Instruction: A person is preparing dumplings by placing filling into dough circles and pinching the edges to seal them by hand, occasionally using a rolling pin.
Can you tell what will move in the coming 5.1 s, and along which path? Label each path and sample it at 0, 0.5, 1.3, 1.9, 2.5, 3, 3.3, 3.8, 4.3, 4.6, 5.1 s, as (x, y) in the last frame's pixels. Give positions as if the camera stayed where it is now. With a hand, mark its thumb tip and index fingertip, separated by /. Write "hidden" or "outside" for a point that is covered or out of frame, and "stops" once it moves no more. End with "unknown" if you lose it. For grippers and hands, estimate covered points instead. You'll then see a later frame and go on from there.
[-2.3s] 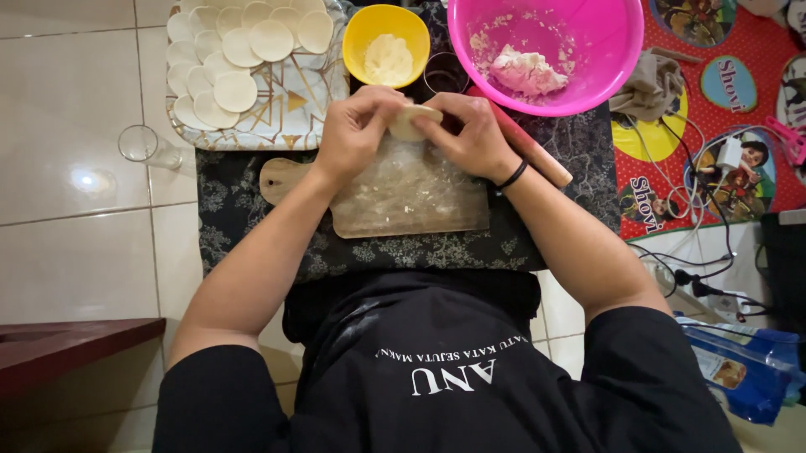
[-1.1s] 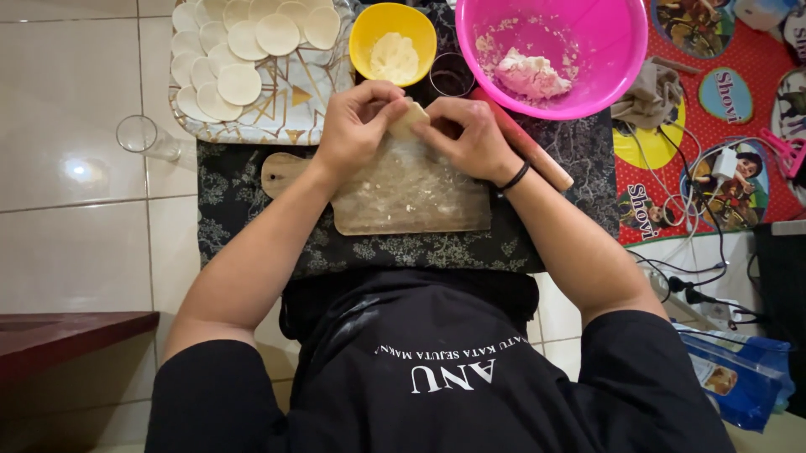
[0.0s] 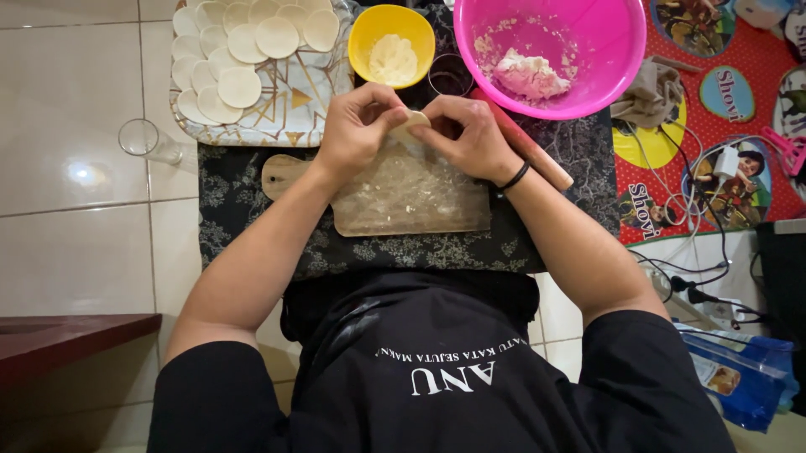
round dough wrapper: (411, 126) (416, 115) (411, 110) (419, 109) (412, 117) (413, 119) (416, 112) (413, 119) stops
left hand: (409, 118)/(405, 113) (405, 109)/(405, 109) (410, 111)/(411, 99) (408, 109)/(409, 109) (411, 121)/(414, 113) (407, 112)/(412, 100) (410, 114)/(413, 83) (411, 109)/(405, 99) (421, 110)/(414, 94) (413, 107)/(402, 90) (414, 110)/(405, 115)
right hand: (414, 132)/(420, 129) (421, 120)/(422, 114) (415, 130)/(418, 121) (424, 114)/(425, 108) (415, 129)/(429, 137) (420, 128)/(424, 133) (427, 117)/(430, 119) (423, 116)/(424, 117) (413, 126)/(418, 126) (412, 130)/(418, 126) (409, 134)/(418, 130)

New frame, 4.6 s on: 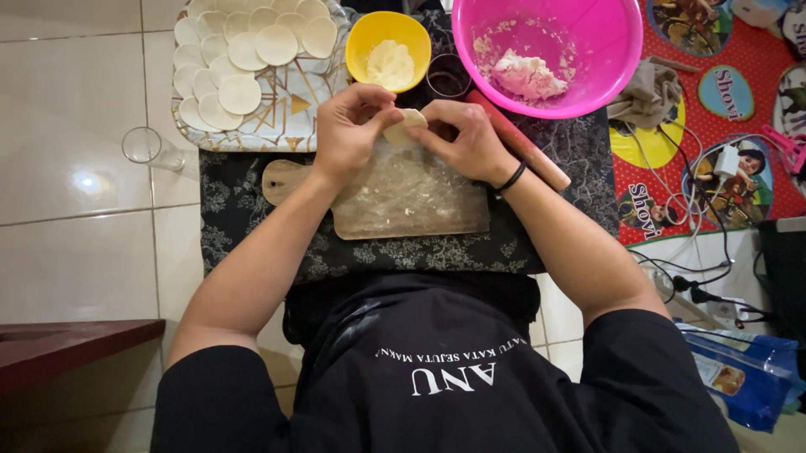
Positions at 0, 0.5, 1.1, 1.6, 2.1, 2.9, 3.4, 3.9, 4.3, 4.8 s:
left hand: (409, 111)/(398, 95) (410, 114)/(402, 119) (413, 119)/(411, 121) (403, 104)/(405, 102) (412, 120)/(408, 112) (415, 124)/(410, 118) (416, 123)/(412, 118) (405, 109)/(409, 90) (421, 124)/(412, 99) (422, 117)/(411, 112)

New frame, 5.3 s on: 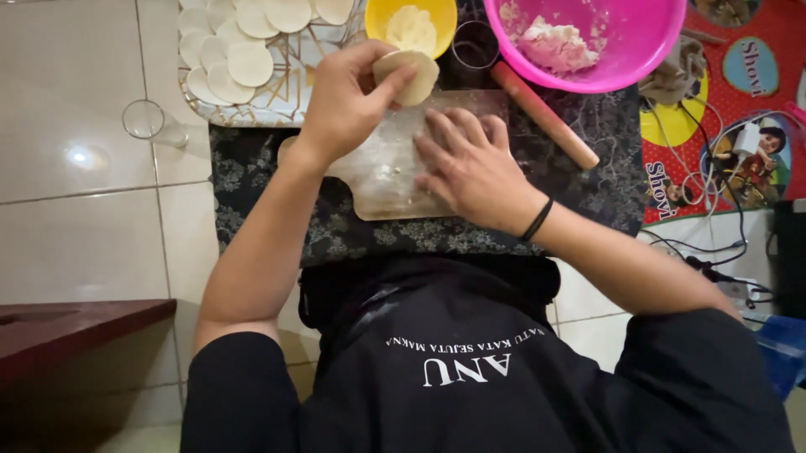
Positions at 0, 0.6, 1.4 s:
round dough wrapper: (408, 77) (410, 79) (432, 144)
left hand: (413, 75)/(411, 68) (415, 72)/(418, 63) (431, 134)/(433, 134)
right hand: (421, 181)/(418, 133) (387, 236)/(414, 168) (454, 32)/(446, 25)

